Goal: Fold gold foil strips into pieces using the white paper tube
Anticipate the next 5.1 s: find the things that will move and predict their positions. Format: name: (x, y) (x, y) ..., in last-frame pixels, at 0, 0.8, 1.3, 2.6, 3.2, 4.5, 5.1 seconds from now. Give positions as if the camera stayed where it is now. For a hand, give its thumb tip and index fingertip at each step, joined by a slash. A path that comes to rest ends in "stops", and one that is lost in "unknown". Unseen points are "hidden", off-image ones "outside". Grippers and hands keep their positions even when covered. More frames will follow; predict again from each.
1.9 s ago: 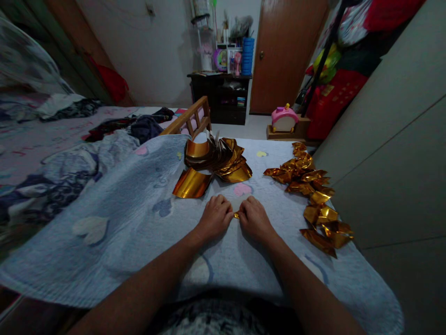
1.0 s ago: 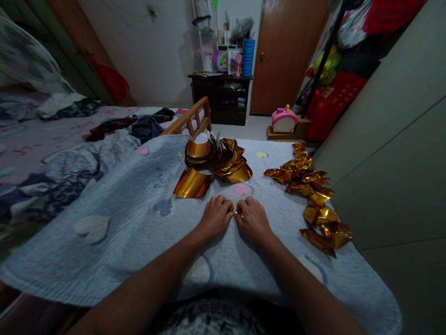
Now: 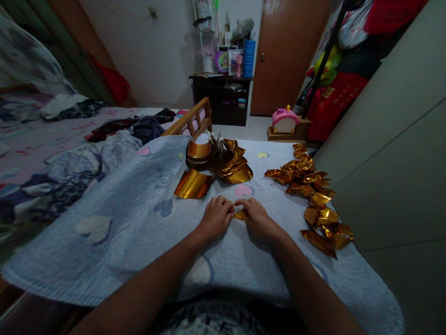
gold foil sheet with white backing: (240, 214) (244, 208) (241, 206) (236, 211) (241, 212) (240, 204) (240, 207)
left hand: (232, 213)/(233, 212) (234, 215)/(235, 211) (236, 217)/(239, 200) (233, 202)/(231, 200) (234, 209)/(234, 208) (233, 201)/(237, 201) (234, 211)/(239, 207)
right hand: (250, 218)/(235, 207) (254, 207)/(255, 204) (251, 205)/(251, 204) (244, 211)/(245, 214) (246, 206)/(247, 214) (256, 212)/(248, 197) (253, 214)/(242, 208)

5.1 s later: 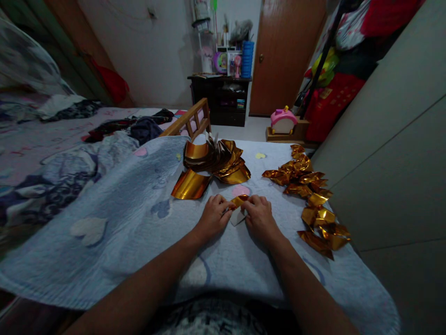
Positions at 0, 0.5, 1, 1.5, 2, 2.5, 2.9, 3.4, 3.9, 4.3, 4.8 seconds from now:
right hand: (250, 215)/(240, 208) (241, 221)/(234, 220) (236, 220)/(234, 223) (238, 215)/(237, 217) (238, 213)/(237, 216) (239, 213)/(238, 216) (239, 212)/(237, 212) (239, 213)/(237, 214) (238, 214)/(237, 213) (236, 215)/(236, 216) (236, 214)/(236, 217)

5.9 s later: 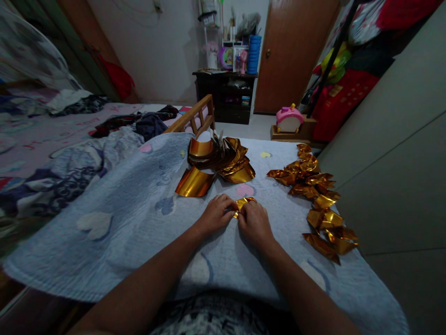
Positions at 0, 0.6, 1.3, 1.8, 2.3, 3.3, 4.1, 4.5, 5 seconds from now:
gold foil sheet with white backing: (240, 205) (240, 206) (241, 208) (244, 210) (243, 210) (242, 214) (241, 211) (242, 206) (243, 205)
left hand: (235, 212)/(238, 211) (235, 212)/(238, 211) (234, 212)/(238, 211) (232, 213)/(238, 212) (230, 213)/(237, 212) (229, 213)/(237, 213) (230, 213)/(236, 212) (230, 214)/(237, 207) (234, 221)/(239, 192)
right hand: (242, 213)/(240, 215) (242, 212)/(240, 210) (245, 216)/(245, 204) (257, 205)/(254, 201) (252, 209)/(250, 206) (251, 211)/(250, 208) (253, 211)/(248, 210) (251, 204)/(251, 206) (253, 202)/(254, 200)

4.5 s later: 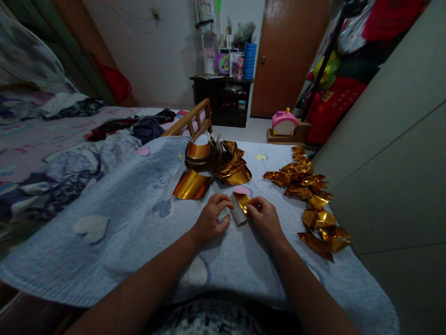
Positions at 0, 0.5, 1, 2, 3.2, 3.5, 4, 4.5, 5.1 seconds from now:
left hand: (227, 216)/(234, 209) (231, 222)/(235, 193) (227, 221)/(237, 217) (239, 224)/(240, 227) (237, 220)/(241, 220) stops
right hand: (247, 205)/(248, 207) (249, 203)/(251, 201) (248, 210)/(246, 211) (245, 225)/(243, 223) (242, 221)/(243, 220) (242, 222)/(242, 220) (242, 222)/(243, 220) (241, 221)/(242, 219) (242, 221)/(241, 216)

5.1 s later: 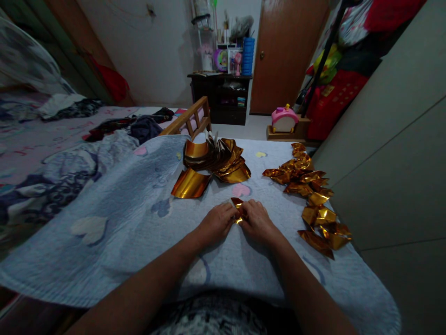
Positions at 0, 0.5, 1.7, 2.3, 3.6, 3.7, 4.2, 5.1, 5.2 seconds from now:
left hand: (235, 219)/(238, 220) (238, 222)/(239, 224) (224, 207)/(226, 203) (223, 208)/(225, 205) (221, 215)/(230, 213) (220, 216)/(231, 212) (227, 212)/(230, 213) stops
right hand: (241, 219)/(240, 215) (243, 219)/(241, 214) (241, 221)/(243, 217) (242, 219)/(242, 219) (239, 217)/(238, 217) (240, 214)/(239, 217) (241, 213)/(242, 213) (247, 212)/(241, 214) (249, 213)/(242, 213)

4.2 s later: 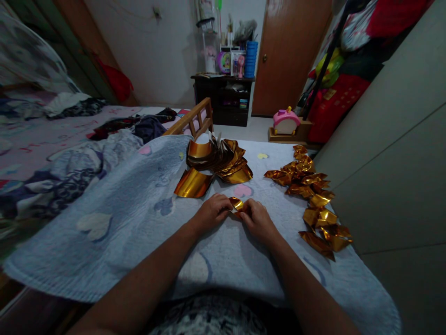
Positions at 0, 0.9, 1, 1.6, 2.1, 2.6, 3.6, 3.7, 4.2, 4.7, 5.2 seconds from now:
right hand: (243, 213)/(243, 213) (249, 213)/(243, 214) (250, 213)/(243, 214) (254, 212)/(246, 210) (254, 211)/(247, 205) (248, 210)/(241, 210) (245, 211)/(242, 213) (244, 211)/(242, 213) (245, 212)/(243, 214) (246, 210)/(245, 214) (247, 210)/(247, 211)

